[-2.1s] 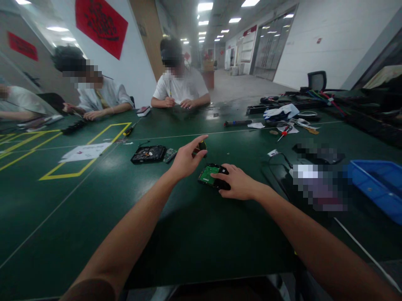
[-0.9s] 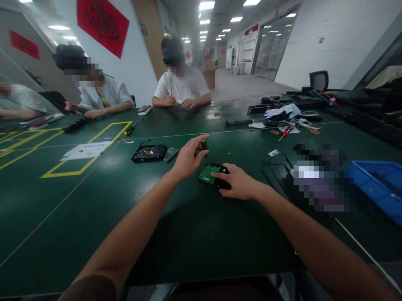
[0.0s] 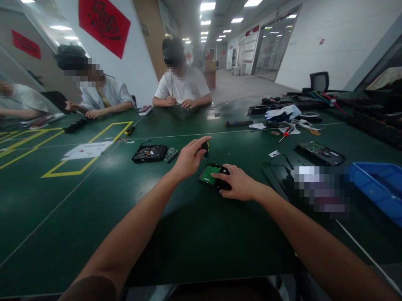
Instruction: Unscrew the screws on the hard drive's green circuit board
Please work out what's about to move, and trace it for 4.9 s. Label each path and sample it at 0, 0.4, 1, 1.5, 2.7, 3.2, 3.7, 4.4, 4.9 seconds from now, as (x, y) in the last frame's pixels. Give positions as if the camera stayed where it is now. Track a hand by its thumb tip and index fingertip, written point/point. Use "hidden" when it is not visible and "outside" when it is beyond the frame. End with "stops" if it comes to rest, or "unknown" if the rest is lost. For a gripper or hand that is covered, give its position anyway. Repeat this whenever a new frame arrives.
left hand: (203, 151)/(210, 138) (207, 152)/(211, 140) (207, 153)/(210, 139) (204, 153)/(209, 137) (206, 152)/(211, 140) (204, 151)/(209, 135) (203, 151)/(202, 137) (204, 152)/(205, 133) (205, 153)/(207, 136)

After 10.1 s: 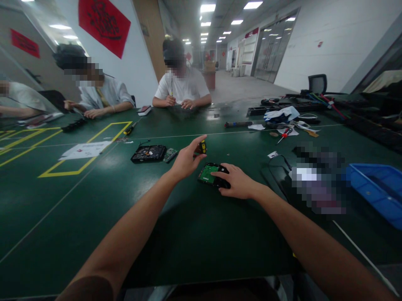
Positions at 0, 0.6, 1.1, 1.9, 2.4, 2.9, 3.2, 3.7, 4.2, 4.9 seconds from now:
black and yellow screwdriver: (202, 149) (202, 149) (202, 149) (192, 144) (190, 150) (190, 149) (189, 151) (204, 156) (243, 154) (249, 152)
hard drive with green circuit board: (214, 176) (214, 176) (214, 176) (220, 173) (222, 174) (224, 181) stops
left hand: (204, 155)/(206, 136) (204, 155)/(205, 136) (204, 155)/(205, 136) (197, 148)/(191, 129) (195, 153)/(188, 138) (195, 154)/(187, 138) (196, 154)/(186, 139) (207, 157)/(207, 150) (230, 174)/(224, 161) (246, 190)/(227, 174)
right hand: (220, 191)/(212, 172) (220, 191)/(212, 173) (220, 191)/(212, 172) (218, 186)/(219, 167) (216, 182)/(224, 170) (233, 166)/(236, 167) (233, 169)/(236, 171) (226, 162)/(228, 151) (234, 154)/(234, 150) (242, 149)/(243, 150)

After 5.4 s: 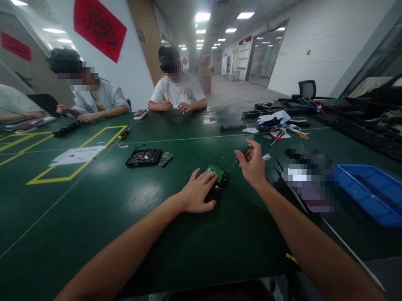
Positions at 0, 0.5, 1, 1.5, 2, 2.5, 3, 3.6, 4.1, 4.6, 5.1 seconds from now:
black and yellow screwdriver: (245, 153) (242, 152) (241, 152) (240, 152) (240, 152) (239, 156) (236, 157) (235, 157) (230, 155) (235, 157) (230, 156)
left hand: (216, 203)/(220, 176) (217, 201)/(217, 177) (212, 199)/(219, 178) (213, 200)/(220, 180) (217, 197)/(216, 172) (218, 192)/(215, 172) stops
right hand: (237, 152)/(246, 141) (238, 151)/(245, 141) (237, 153)/(244, 138) (235, 154)/(242, 141) (235, 154)/(241, 140) (232, 157)/(237, 143) (230, 158)/(234, 144) (228, 159)/(232, 144) (230, 158)/(229, 143) (227, 159)/(231, 146) (228, 160)/(227, 146)

